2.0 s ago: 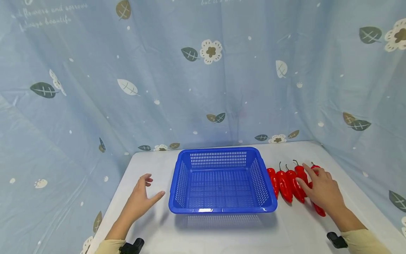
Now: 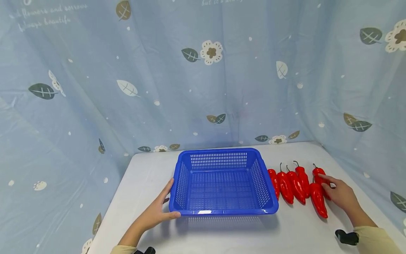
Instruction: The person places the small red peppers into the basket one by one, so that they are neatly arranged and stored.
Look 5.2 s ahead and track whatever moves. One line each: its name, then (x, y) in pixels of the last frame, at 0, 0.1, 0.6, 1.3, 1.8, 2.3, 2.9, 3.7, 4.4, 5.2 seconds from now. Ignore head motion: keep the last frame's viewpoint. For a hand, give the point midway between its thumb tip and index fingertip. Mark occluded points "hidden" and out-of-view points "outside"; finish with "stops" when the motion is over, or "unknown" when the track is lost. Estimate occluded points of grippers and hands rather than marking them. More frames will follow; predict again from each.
small red pepper: (322, 181) (322, 181) (323, 182) (325, 181) (324, 181) (320, 180) (314, 178) (304, 178) (294, 177) (283, 173)
right hand: (324, 183) (324, 183) (325, 185) (328, 183) (328, 183) (324, 183) (318, 182) (307, 184) (297, 181) (286, 177)

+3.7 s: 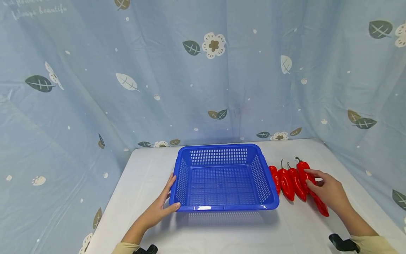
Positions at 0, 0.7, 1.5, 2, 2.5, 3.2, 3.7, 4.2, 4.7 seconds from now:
small red pepper: (306, 176) (296, 174) (285, 171) (276, 169) (270, 166) (260, 166) (251, 164) (245, 162) (239, 163)
right hand: (308, 181) (298, 178) (288, 174) (280, 171) (273, 169) (260, 166) (251, 164) (244, 162) (237, 162)

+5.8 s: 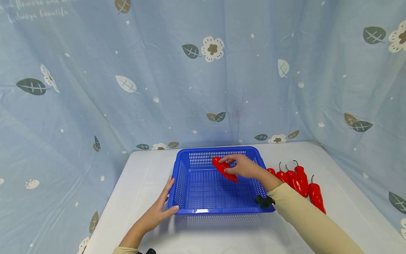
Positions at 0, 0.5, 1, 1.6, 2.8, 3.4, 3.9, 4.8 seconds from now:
small red pepper: (224, 169) (218, 171) (212, 176) (203, 179) (197, 187) (193, 189) stops
right hand: (221, 169) (214, 171) (209, 176) (199, 178) (194, 187) (191, 190) (192, 188) (203, 182)

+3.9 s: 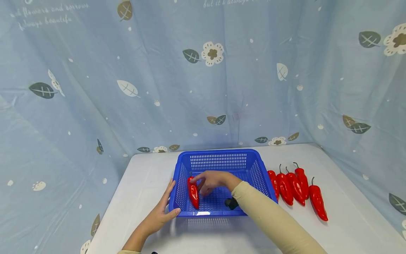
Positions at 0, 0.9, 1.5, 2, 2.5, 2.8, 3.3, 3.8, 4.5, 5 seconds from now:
right hand: (193, 191) (204, 184) (211, 182) (215, 182) (221, 179) (226, 178) (232, 174) (240, 170) (251, 167) (258, 167)

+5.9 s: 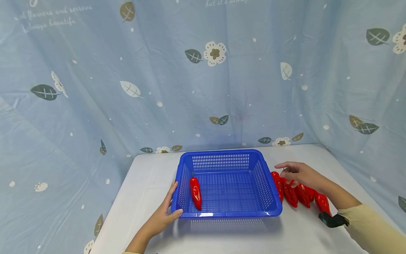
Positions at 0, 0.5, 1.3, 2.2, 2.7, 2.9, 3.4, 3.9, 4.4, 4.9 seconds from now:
small red pepper: (323, 203) (323, 203) (323, 203) (323, 203) (323, 205) (322, 202) (325, 197) (324, 196) (323, 195) (321, 192)
right hand: (279, 173) (291, 176) (309, 182) (322, 196) (319, 201) (319, 199) (323, 194) (323, 194) (324, 192) (321, 186)

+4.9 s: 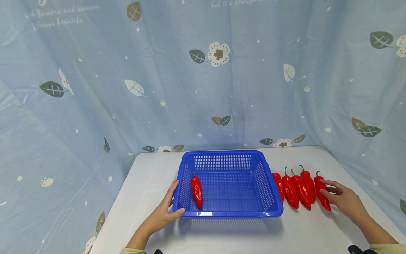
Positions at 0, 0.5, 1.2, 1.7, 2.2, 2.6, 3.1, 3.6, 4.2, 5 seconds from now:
small red pepper: (322, 193) (319, 191) (313, 191) (308, 191) (303, 190) (298, 188) (291, 185) (282, 182) (274, 180) (257, 176)
right hand: (323, 188) (321, 186) (313, 185) (307, 185) (303, 185) (297, 183) (291, 181) (283, 177) (273, 175) (255, 171)

